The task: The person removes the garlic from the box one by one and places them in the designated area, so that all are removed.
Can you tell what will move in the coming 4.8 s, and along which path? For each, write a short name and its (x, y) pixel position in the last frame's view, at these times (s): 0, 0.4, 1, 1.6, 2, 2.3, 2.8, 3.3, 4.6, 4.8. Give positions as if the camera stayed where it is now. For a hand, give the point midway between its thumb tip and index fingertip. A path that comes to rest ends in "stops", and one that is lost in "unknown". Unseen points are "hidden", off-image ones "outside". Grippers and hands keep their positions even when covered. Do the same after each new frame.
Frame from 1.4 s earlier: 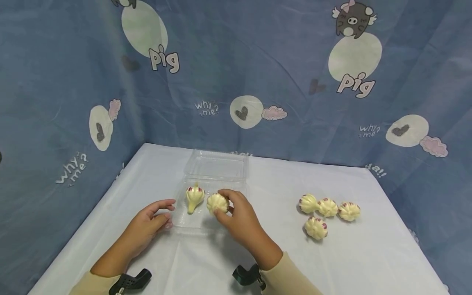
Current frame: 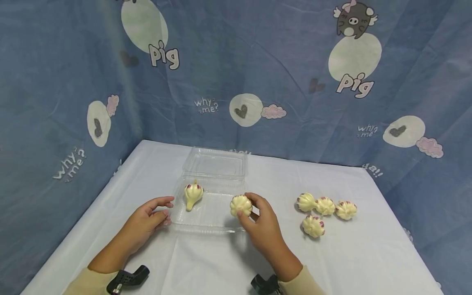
cream garlic bulb with purple marks: (241, 206) (250, 208) (258, 213) (266, 220) (273, 226) (278, 231) (291, 228) (309, 225) (338, 225) (339, 226)
right hand: (231, 202) (240, 204) (247, 209) (255, 216) (262, 222) (267, 226) (281, 224) (299, 221) (330, 219) (330, 220)

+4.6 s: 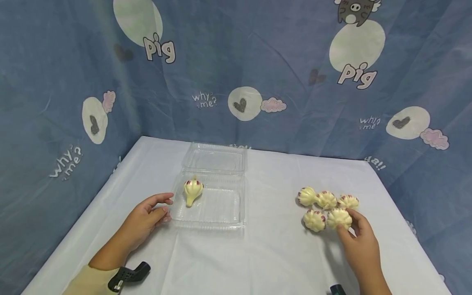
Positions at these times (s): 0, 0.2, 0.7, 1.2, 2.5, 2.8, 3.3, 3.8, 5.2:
right hand: (331, 214) (332, 214) (329, 217) (326, 219) (328, 217) (332, 216) (321, 217) (300, 221) (247, 223)

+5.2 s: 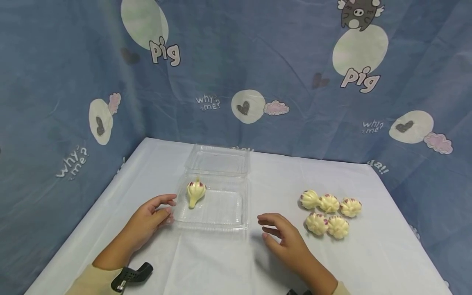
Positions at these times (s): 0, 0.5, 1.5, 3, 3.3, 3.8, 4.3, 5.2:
cream garlic bulb with purple marks and long stem: (196, 191) (196, 191) (196, 191) (195, 191) (196, 190) (195, 190) (192, 197) (191, 200)
right hand: (250, 225) (231, 221) (205, 205) (184, 192) (184, 189) (185, 188) (183, 195) (184, 199)

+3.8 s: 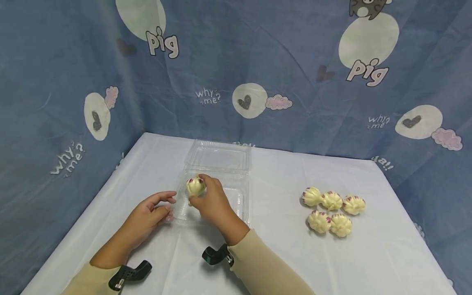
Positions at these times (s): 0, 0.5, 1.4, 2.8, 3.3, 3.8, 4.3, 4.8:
cream garlic bulb with purple marks and long stem: (195, 187) (192, 194) (191, 197) (199, 194) (207, 195) (217, 196) (238, 197) (259, 198)
right hand: (185, 185) (183, 192) (184, 196) (194, 192) (200, 195) (211, 197) (231, 198) (252, 200)

